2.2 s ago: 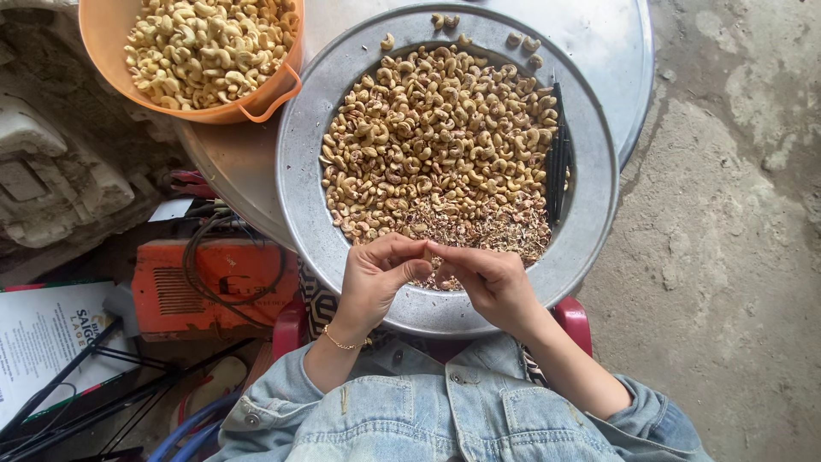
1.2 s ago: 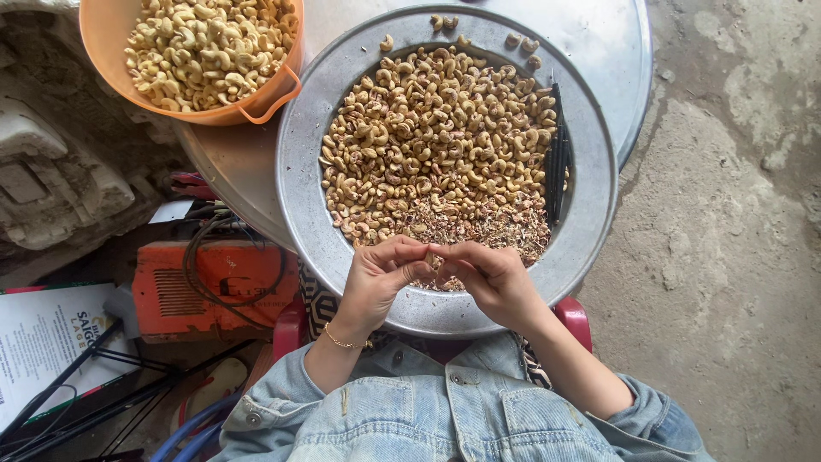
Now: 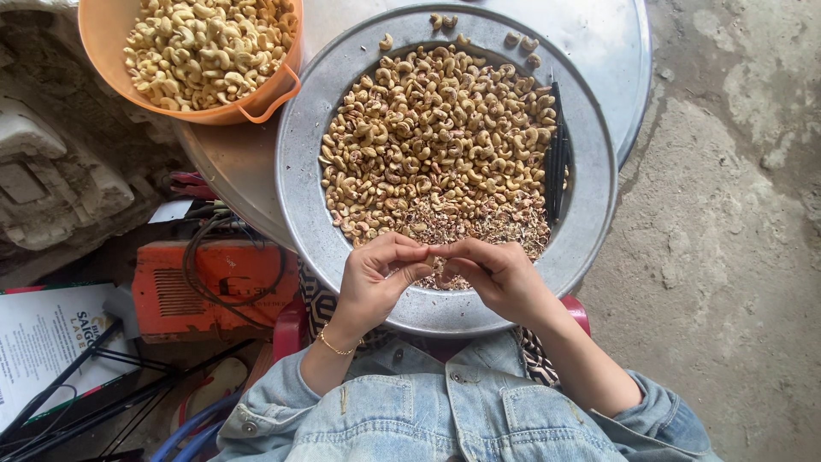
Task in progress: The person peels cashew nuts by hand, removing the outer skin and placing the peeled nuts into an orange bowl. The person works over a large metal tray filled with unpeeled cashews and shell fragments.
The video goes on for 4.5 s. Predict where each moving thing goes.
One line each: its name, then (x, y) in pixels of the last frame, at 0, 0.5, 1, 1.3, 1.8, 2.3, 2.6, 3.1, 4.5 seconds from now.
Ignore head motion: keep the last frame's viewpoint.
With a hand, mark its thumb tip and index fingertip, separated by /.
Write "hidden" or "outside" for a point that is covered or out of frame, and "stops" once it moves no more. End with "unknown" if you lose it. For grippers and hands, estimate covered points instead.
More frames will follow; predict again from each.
cashew nut: (430, 261) (427, 258) (427, 259) (427, 258) (428, 258) (429, 255) (428, 253) (418, 243) (423, 257)
left hand: (432, 267)/(429, 249) (429, 261)/(427, 246) (429, 261)/(425, 247) (429, 261)/(426, 248) (430, 264)/(425, 249) (427, 259)/(426, 249) (425, 258)/(425, 248) (417, 249)/(419, 234) (424, 258)/(418, 214)

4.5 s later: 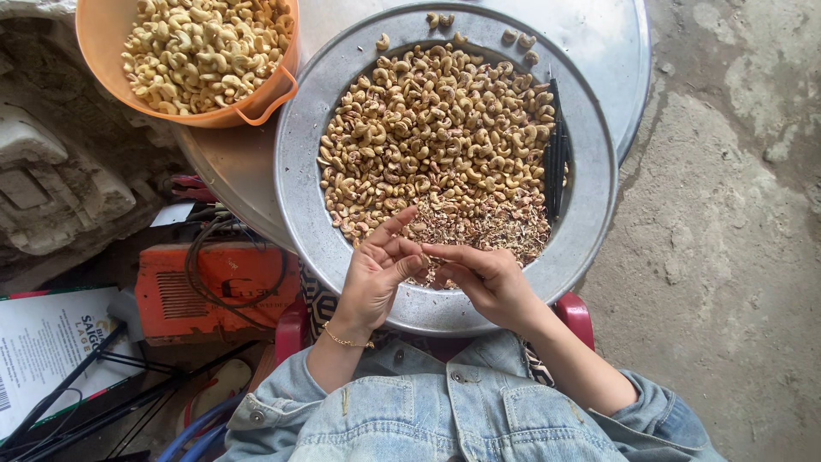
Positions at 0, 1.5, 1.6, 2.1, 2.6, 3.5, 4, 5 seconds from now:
cashew nut: (422, 257) hidden (222, 112) hidden hidden hidden hidden hidden
left hand: (423, 258)/(416, 214) (313, 186)/(282, 155) (236, 124)/(222, 111) (385, 237)/(381, 240) (421, 268)/(416, 262) (427, 282)/(413, 212) (430, 278)/(404, 202) (432, 276)/(401, 203)
right hand: (444, 268)/(424, 248) (460, 254)/(442, 231) (457, 254)/(441, 232) (451, 259)/(433, 237) (442, 272)/(422, 243) (445, 283)/(428, 256) (445, 277)/(432, 254) (444, 273)/(429, 240)

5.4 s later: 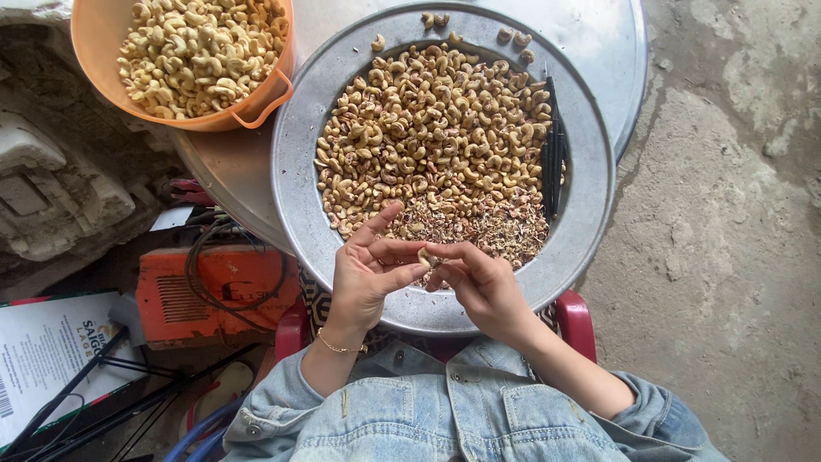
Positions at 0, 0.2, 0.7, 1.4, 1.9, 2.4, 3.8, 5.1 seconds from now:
cashew nut: (423, 258) (423, 259) (424, 255) (422, 254) (418, 256) (424, 263) (424, 236) (426, 248)
left hand: (425, 272)/(397, 207) (423, 273)/(397, 206) (430, 269)/(402, 210) (426, 270)/(400, 215) (419, 268)/(406, 222) (423, 283)/(410, 222) (427, 245)/(425, 224) (431, 260)/(424, 243)
right hand: (441, 269)/(426, 247) (444, 271)/(424, 246) (443, 268)/(422, 244) (440, 270)/(423, 230) (451, 270)/(425, 235) (446, 272)/(423, 238) (450, 253)/(428, 222) (449, 262)/(429, 237)

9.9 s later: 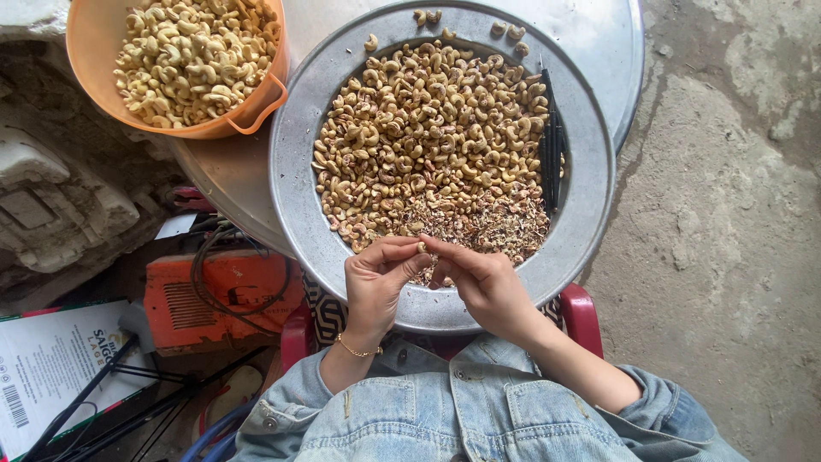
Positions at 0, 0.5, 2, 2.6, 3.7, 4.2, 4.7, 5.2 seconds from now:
left hand: (430, 259)/(418, 246) (430, 259)/(417, 246) (421, 256)/(416, 243) (426, 258)/(416, 246) (426, 260)/(415, 249) (423, 258)/(418, 245) (359, 213)/(361, 205) (340, 201)/(338, 196)
right hand: (446, 264)/(422, 237) (443, 264)/(420, 236) (460, 260)/(433, 232) (450, 264)/(424, 237) (446, 270)/(424, 239) (454, 265)/(428, 243) (461, 252)/(437, 229) (451, 261)/(428, 241)

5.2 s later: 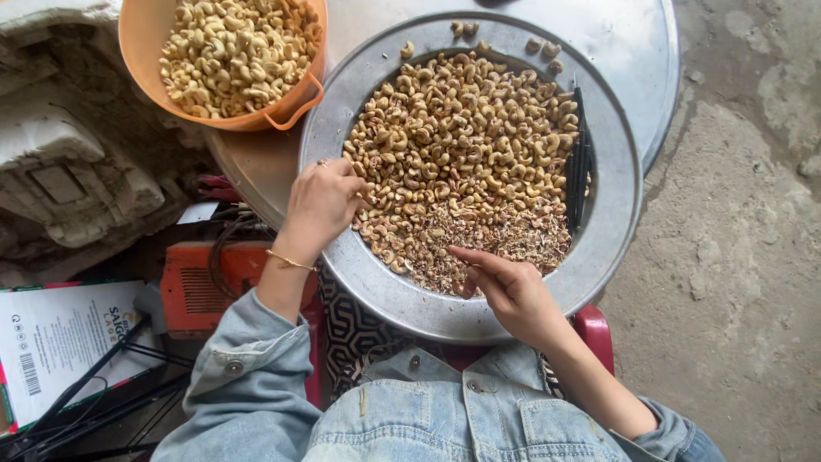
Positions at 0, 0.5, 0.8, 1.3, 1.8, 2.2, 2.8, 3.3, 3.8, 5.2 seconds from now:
cashew nut: hidden hidden hidden (445, 248) (448, 258) (447, 260) (445, 262) (452, 267) (451, 267) (443, 258)
left hand: (365, 201)/(364, 197) (377, 208)/(374, 210) (378, 213)/(376, 212) (443, 253)/(446, 241) (448, 267)/(443, 241) (450, 275)/(443, 246) (446, 271)/(446, 243) (456, 282)/(447, 250) (454, 282)/(444, 251) (437, 254)/(443, 250)
right hand: (472, 271)/(451, 248) (456, 273)/(434, 251) (456, 273)/(436, 252) (465, 267)/(445, 238) (465, 272)/(446, 237) (466, 275)/(446, 238) (466, 275)/(448, 238) (470, 273)/(453, 251) (469, 271)/(453, 254) (457, 276)/(442, 244)

